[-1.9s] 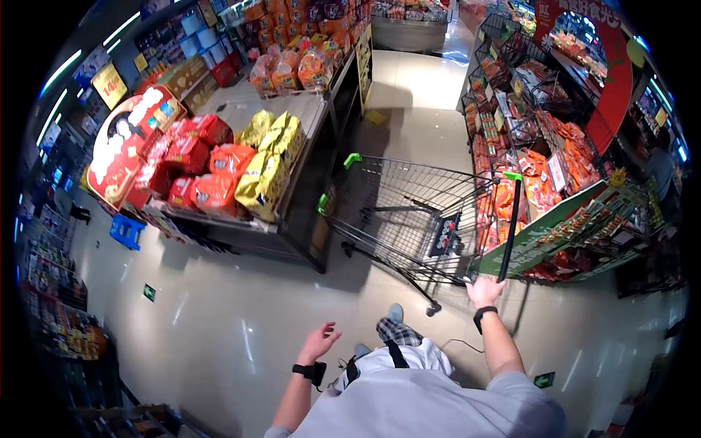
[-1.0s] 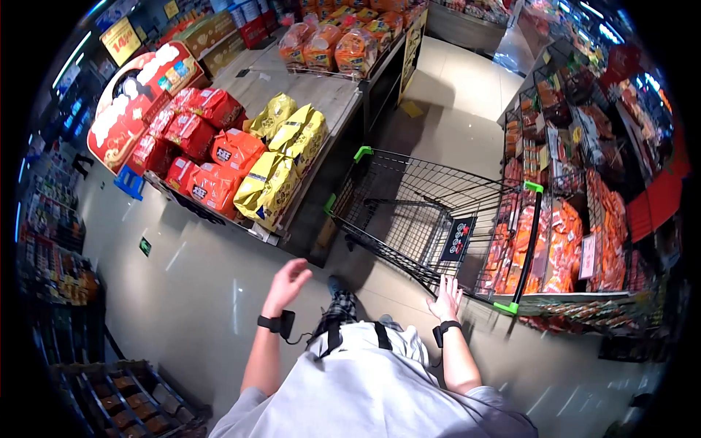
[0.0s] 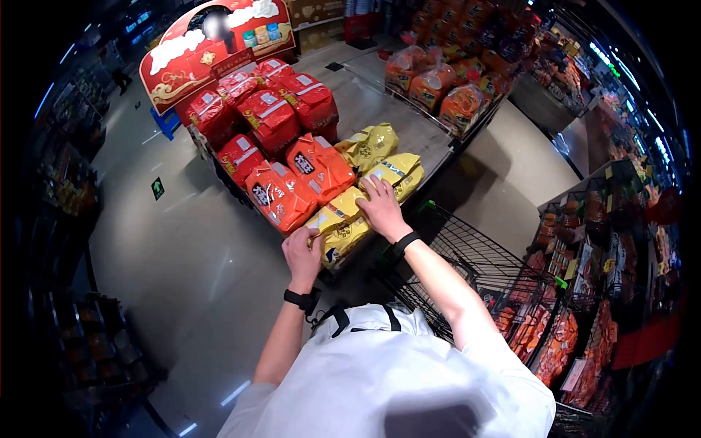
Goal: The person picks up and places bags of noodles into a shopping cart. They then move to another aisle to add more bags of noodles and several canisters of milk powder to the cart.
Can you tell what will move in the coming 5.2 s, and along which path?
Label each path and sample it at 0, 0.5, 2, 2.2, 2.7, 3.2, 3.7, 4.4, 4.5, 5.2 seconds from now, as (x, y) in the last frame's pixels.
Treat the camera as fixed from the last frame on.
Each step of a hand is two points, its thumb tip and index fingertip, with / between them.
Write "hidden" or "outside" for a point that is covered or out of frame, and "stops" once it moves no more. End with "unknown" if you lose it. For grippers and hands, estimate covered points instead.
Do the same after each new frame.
yellow noodle multipack: (341, 222) (368, 230) (434, 314) stops
yellow noodle multipack: (394, 175) (394, 175) (394, 175) (394, 175) (394, 175) (389, 182) (413, 184) (457, 276) (454, 284) (449, 294)
left hand: (319, 234)/(314, 232) (339, 232)/(335, 226) (440, 305)/(439, 303) (447, 300)/(446, 298) (434, 231)/(435, 225) (378, 193)/(374, 184) (400, 177)/(398, 176) (469, 260)/(466, 258) (465, 266)/(461, 265) (448, 286)/(448, 278)
right hand: (363, 205)/(360, 198) (412, 221)/(410, 214) (456, 324)/(456, 326) (458, 325)/(457, 326) (442, 251)/(444, 246) (411, 170)/(405, 156) (451, 172)/(447, 165) (487, 286)/(484, 282) (485, 291)/(482, 286) (477, 297)/(475, 298)

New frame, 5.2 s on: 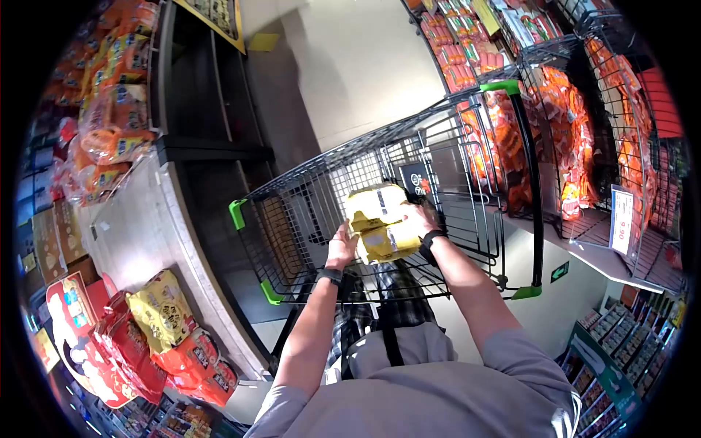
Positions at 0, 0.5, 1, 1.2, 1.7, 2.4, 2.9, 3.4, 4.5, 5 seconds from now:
black wire shopping cart with green corners: (378, 208) (378, 208) (369, 208) (365, 206) (355, 165) (327, 78) (303, 40) outside outside outside
yellow noodle multipack: (376, 206) (308, 7) stops
left hand: (356, 231)/(348, 218) (309, 299)/(309, 288) (320, 323)/(312, 295) (320, 313)/(311, 285) (310, 292)/(306, 270) (285, 177)/(275, 161) (272, 122)/(261, 105) (275, 61)/(272, 47) (130, 41)/(130, 44) (119, 84)/(108, 87)
right hand: (394, 217)/(395, 212) (401, 285)/(409, 280) (410, 286)/(420, 266) (406, 285)/(417, 265) (393, 253)/(399, 232) (370, 148)/(372, 133) (360, 93)/(365, 61) (332, 38)/(347, 20) outside (126, 52)/(115, 60)

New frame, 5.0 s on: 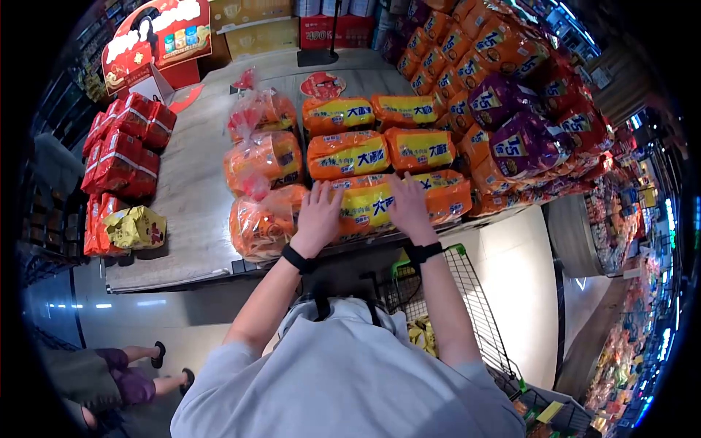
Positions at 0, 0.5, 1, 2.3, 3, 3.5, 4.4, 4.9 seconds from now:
orange and yellow noodle multipack: (364, 206) (363, 209) (380, 231) (479, 335) (466, 333) (462, 327) stops
left hand: (332, 208)/(337, 183) (331, 204)/(330, 198) (342, 231)/(343, 223) (477, 323)/(478, 322) (460, 325)/(462, 321) (458, 322)/(465, 312) (423, 331)/(425, 324) (422, 216)/(414, 188)
right hand: (393, 198)/(390, 177) (391, 192)/(390, 184) (426, 230)/(429, 226) (482, 351)/(482, 350) (467, 350)/(467, 348) (458, 340)/(466, 334) (410, 346)/(410, 345) (456, 249)/(460, 241)

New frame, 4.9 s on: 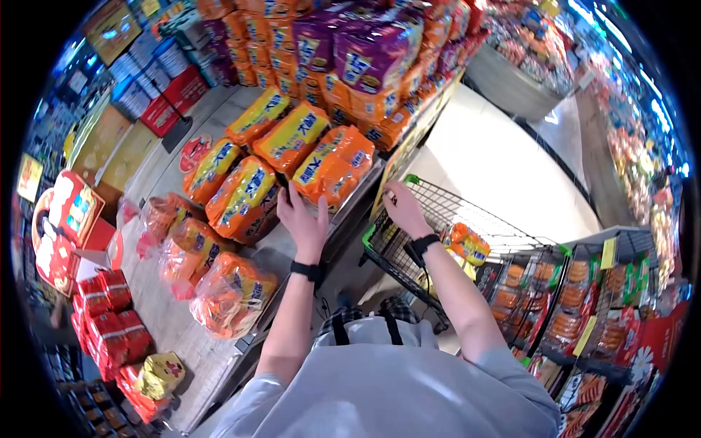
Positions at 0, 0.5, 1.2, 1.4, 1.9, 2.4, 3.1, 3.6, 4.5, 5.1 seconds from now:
black wire shopping cart with green corners: (460, 250) (460, 250) (460, 250) (460, 250) (460, 250) (460, 250) (472, 261) (479, 253) (508, 211) (515, 184)
orange and yellow noodle multipack: (334, 166) (332, 171) (420, 211) (421, 232) (412, 259) (408, 262) (469, 179) stops
left hand: (324, 196)/(296, 181) (306, 182)/(306, 178) (395, 181)/(397, 176) (407, 207)/(407, 203) (403, 239)/(402, 239) (397, 258)/(400, 242) (407, 287)/(417, 273) (403, 291)/(413, 271) (447, 229)/(450, 214) (469, 194)/(469, 189)
right hand: (386, 194)/(385, 184) (350, 163)/(338, 141) (460, 204)/(461, 202) (457, 236)/(458, 236) (433, 266)/(434, 267) (430, 275)/(429, 267) (473, 321)/(475, 325) (469, 321)/(470, 320) (504, 259)/(507, 261) (500, 231)/(506, 223)

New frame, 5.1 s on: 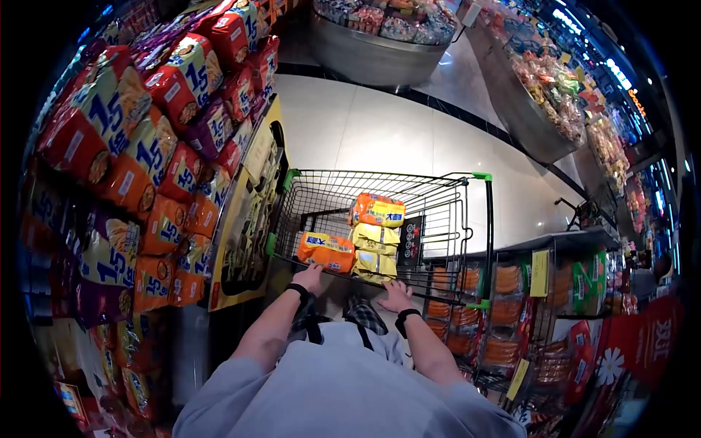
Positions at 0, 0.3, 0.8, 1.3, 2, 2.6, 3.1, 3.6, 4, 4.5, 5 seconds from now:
black wire shopping cart with green corners: (378, 233) (386, 219) (389, 211) (385, 204) stops
purple noodle multipack: (106, 266) (106, 266) (106, 266) (106, 266) (106, 266) (97, 260) (120, 285) (253, 217) (333, 184) (337, 187) (336, 200)
left hand: (317, 281)/(320, 267) (327, 270)/(326, 253) (339, 267)/(331, 257) (280, 277)/(273, 268) (90, 326)/(87, 323) (66, 299)/(62, 290) (73, 329)/(69, 325) (197, 234)/(194, 226) (307, 158)/(303, 155) (325, 170)/(320, 170) (321, 189)/(317, 188)
right hand: (375, 300)/(384, 280) (377, 283)/(384, 265) (378, 269)/(379, 256) (387, 264)/(391, 239) (89, 233)/(74, 237) (72, 222)/(64, 220) (83, 231)/(75, 229) (274, 177)/(268, 172) (372, 150)/(369, 150) (364, 180)/(363, 183) (358, 195)/(357, 197)

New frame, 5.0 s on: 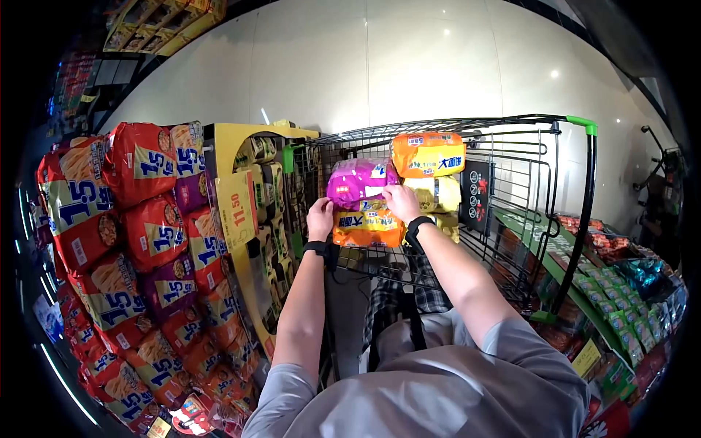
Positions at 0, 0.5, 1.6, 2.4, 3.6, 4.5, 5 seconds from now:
orange and yellow noodle multipack: (367, 228) (367, 228) (367, 228) (367, 228) (367, 220) (363, 223) (348, 239)
purple noodle multipack: (363, 183) (363, 179) (363, 179) (363, 179) (363, 179) (352, 175) (347, 173)
red noodle multipack: (77, 203) (77, 203) (77, 203) (112, 349) (432, 218) (444, 204) (444, 204)
left hand: (331, 199)/(327, 194) (351, 239)/(348, 227) (177, 425)/(182, 422) outside (366, 235)/(361, 233) (362, 222)/(367, 233) (342, 259)/(334, 269)
right hand: (385, 191)/(385, 191) (382, 221)/(385, 214) (125, 403)/(117, 399) (104, 423)/(100, 422) (451, 223)/(458, 227) (358, 184)/(360, 184) (344, 181)/(360, 189)

